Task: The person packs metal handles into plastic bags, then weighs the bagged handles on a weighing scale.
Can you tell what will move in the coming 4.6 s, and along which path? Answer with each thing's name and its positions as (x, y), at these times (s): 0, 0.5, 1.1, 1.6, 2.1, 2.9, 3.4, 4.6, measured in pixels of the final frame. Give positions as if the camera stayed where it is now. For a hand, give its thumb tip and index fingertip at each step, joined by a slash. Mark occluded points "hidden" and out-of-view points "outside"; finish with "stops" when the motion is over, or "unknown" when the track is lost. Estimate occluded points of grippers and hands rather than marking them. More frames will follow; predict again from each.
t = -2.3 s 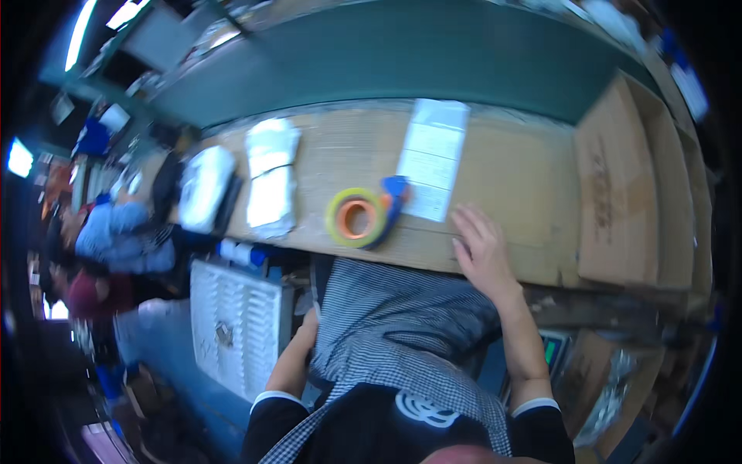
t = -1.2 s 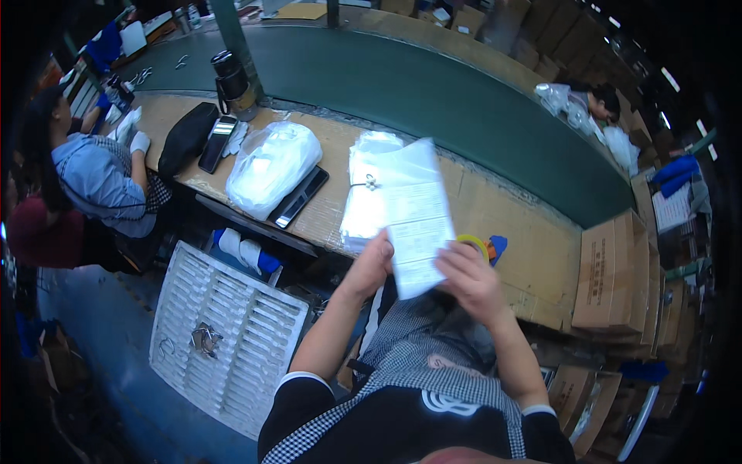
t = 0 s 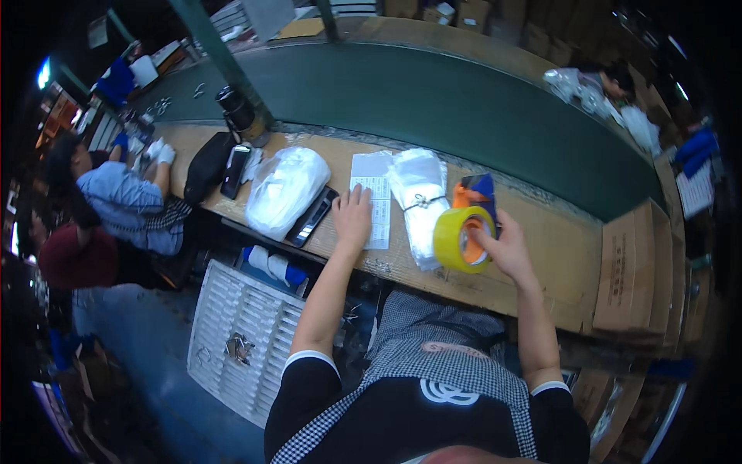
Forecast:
yellow tape roll with dispenser: (467, 231) (361, 201) stops
white plastic carrier bag: (286, 191) (291, 184) (300, 188) (296, 195) (288, 186) (282, 178) (298, 172) (298, 172)
loose stack of clear plastic bags: hidden hidden hidden hidden hidden hidden (236, 145) (284, 184)
left hand: (368, 207)/(364, 188) (281, 198)/(280, 183) (296, 186)/(284, 182) (290, 198)/(275, 183) (279, 187)/(269, 178) (262, 173)/(252, 151) (230, 148)/(226, 136) (269, 170)/(272, 169)
right hand: (473, 230)/(478, 213) (373, 205)/(386, 195) (472, 264)/(470, 259) (475, 262)/(472, 257) (478, 267)/(476, 261) (470, 276)/(468, 272) (471, 278)/(468, 275) (315, 202)/(319, 188)

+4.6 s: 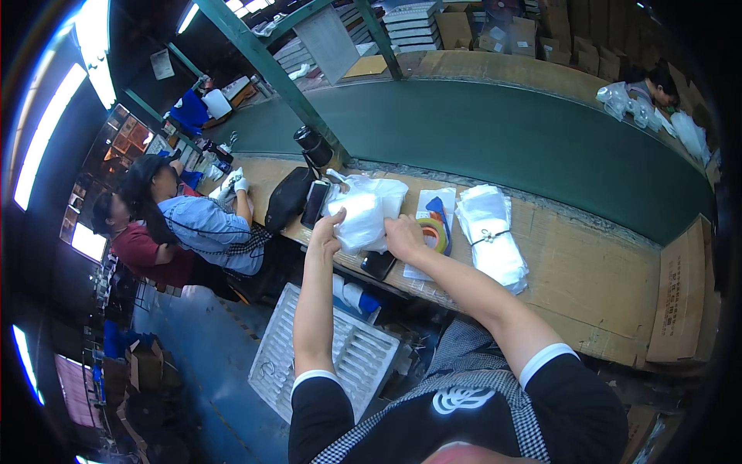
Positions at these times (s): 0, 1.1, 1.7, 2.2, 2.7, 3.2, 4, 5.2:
loose stack of clear plastic bags: (357, 220) (561, 299) (551, 340) (547, 345) (548, 346) (552, 341) stops
single clear plastic bag: hidden (566, 224) (566, 224) (560, 278) (595, 274) (578, 327) hidden hidden
left hand: (343, 207)/(346, 206) (543, 323)/(543, 299) (539, 368)/(542, 359) (534, 373)/(534, 359) (534, 369)/(536, 358) (536, 357)/(535, 357) (535, 341)/(537, 357) (537, 344)/(537, 353)
right hand: (385, 237)/(389, 225) (547, 337)/(566, 308) (554, 368)/(561, 361) (559, 283)/(559, 270) (599, 271)/(597, 272) (563, 346)/(570, 339) (554, 375)/(552, 374) (560, 351)/(568, 350)

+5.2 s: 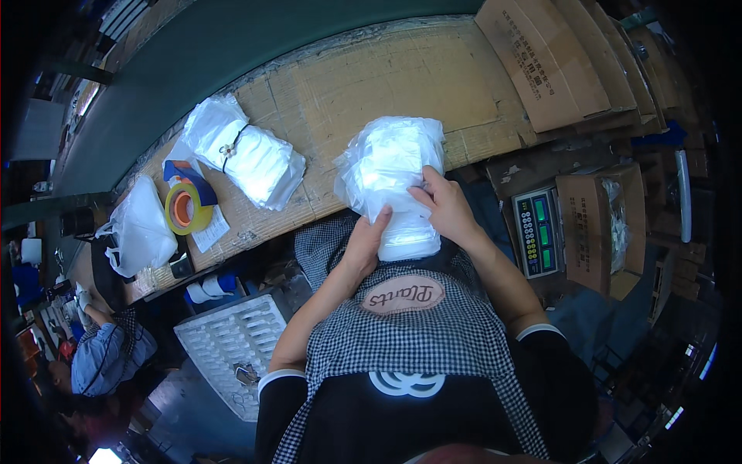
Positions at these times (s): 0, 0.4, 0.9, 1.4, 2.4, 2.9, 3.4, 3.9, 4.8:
loose stack of clear plastic bags: (392, 186) (396, 185) (404, 191) (443, 196) (397, 175) (398, 161) (410, 169) (349, 147) (342, 149)
single clear plastic bag: hidden hidden hidden hidden (311, 198) (311, 198) (317, 196) (441, 81) (423, 108)
left hand: (380, 201)/(395, 204) (402, 216)/(400, 202) (413, 217)/(410, 206) (472, 211)/(477, 200) (393, 203)/(388, 199) (397, 204)/(393, 190) (396, 209)/(396, 188) (361, 187)/(356, 172) (344, 193)/(302, 161)
right hand: (412, 191)/(422, 183) (411, 196)/(421, 185) (422, 210)/(418, 199) (498, 180)/(499, 161) (423, 146)/(429, 132) (351, 239)/(320, 227) (339, 190)/(327, 176) (422, 96)/(423, 81) (415, 121)/(419, 101)

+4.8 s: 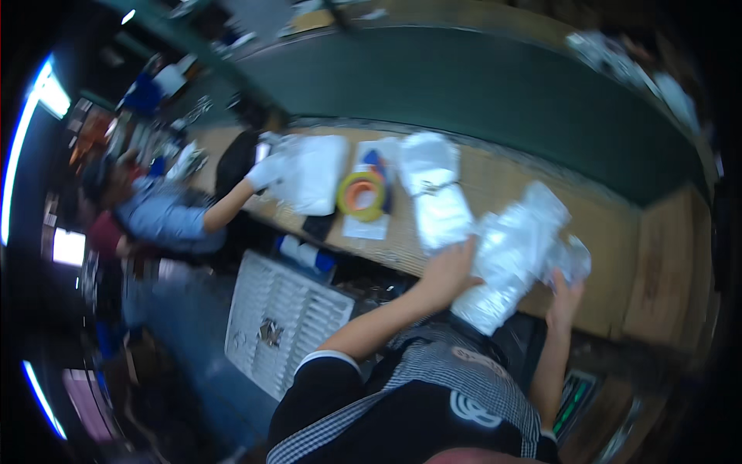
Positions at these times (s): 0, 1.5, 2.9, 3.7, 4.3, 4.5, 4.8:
loose stack of clear plastic bags: (508, 258) (523, 237) (523, 237) (523, 237) (514, 254) (512, 257) (519, 262)
single clear plastic bag: (567, 262) (519, 261) (449, 251) (445, 291) hidden hidden hidden
single clear plastic bag: (545, 205) (545, 205) (545, 205) (545, 205) (545, 205) (550, 197) (583, 180)
left hand: (478, 282)/(467, 237) (487, 263)/(497, 267) (417, 218)/(428, 210) (438, 288)/(447, 281) (500, 253)/(507, 234) (496, 254)/(501, 222) (499, 241)/(507, 210)
right hand: (555, 267)/(567, 253) (527, 270)/(518, 259) (486, 296)/(488, 286) (449, 303)/(452, 280) (549, 193)/(550, 185) (529, 189)/(528, 176) (563, 177)/(567, 170)

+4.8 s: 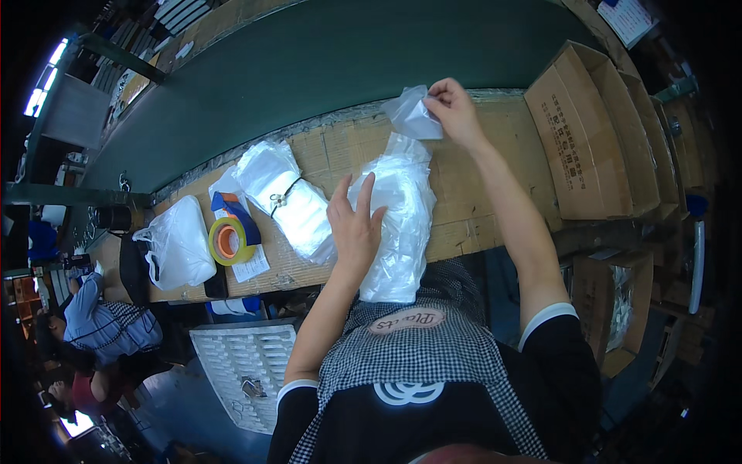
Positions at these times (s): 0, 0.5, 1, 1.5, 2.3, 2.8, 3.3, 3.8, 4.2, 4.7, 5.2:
loose stack of clear plastic bags: (397, 223) (397, 223) (385, 227) (394, 219) (394, 222) (395, 235) (387, 238) (384, 240) (380, 231) (390, 244) (398, 226)
single clear plastic bag: (414, 114) (406, 188) (381, 197) hidden hidden hidden hidden hidden hidden hidden hidden
left hand: (379, 208)/(367, 177) (383, 202)/(377, 186) (371, 274)/(373, 256) (392, 239)/(357, 214) (405, 235)/(390, 212) (397, 257)/(388, 230) (386, 237)/(383, 221) (386, 237)/(379, 220) (379, 245)/(368, 226) (378, 226)/(376, 212) (416, 232)/(420, 223)
right hand: (420, 107)/(422, 98) (422, 160)/(416, 149) (388, 193)/(389, 172) (410, 229)/(427, 205) (413, 239)/(425, 217) (407, 158)/(403, 150) (423, 203)/(403, 200) (388, 209)/(395, 188) (400, 270)/(402, 238) (407, 272)/(397, 251) (423, 254)/(426, 228)

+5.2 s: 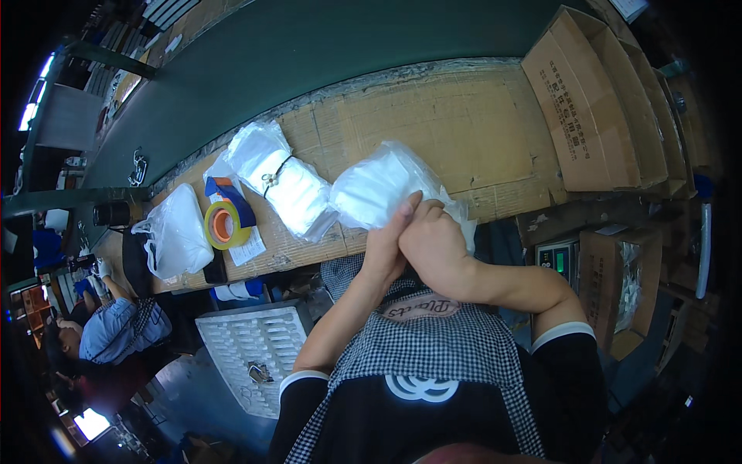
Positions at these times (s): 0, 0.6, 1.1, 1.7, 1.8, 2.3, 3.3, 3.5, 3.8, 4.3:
loose stack of clear plastic bags: (392, 200) (385, 208) (369, 213) (302, 257) (293, 264) (313, 264) (306, 226) (313, 219) (309, 222) (289, 179)
tied bundle of clear plastic bags: (279, 179) (279, 179) (279, 179) (279, 179) (279, 179) (293, 195) (278, 160) (265, 172) (265, 172) (294, 218)
left hand: (410, 205)/(416, 196) (390, 221)/(377, 203) (361, 208)/(356, 195) (273, 272)/(279, 246) (266, 269)/(273, 245) (295, 260)/(295, 236) (302, 216)/(300, 191) (309, 204)/(306, 191) (300, 194)/(303, 187) (297, 195)/(298, 183)
right hand: (420, 228)/(422, 201) (400, 222)/(397, 207) (395, 246)/(397, 204) (389, 277)/(383, 264) (370, 238)/(364, 225) (347, 210)/(350, 197) (300, 174)/(291, 174) (288, 162)/(278, 162) (291, 213)/(276, 212) (303, 196)/(280, 164)

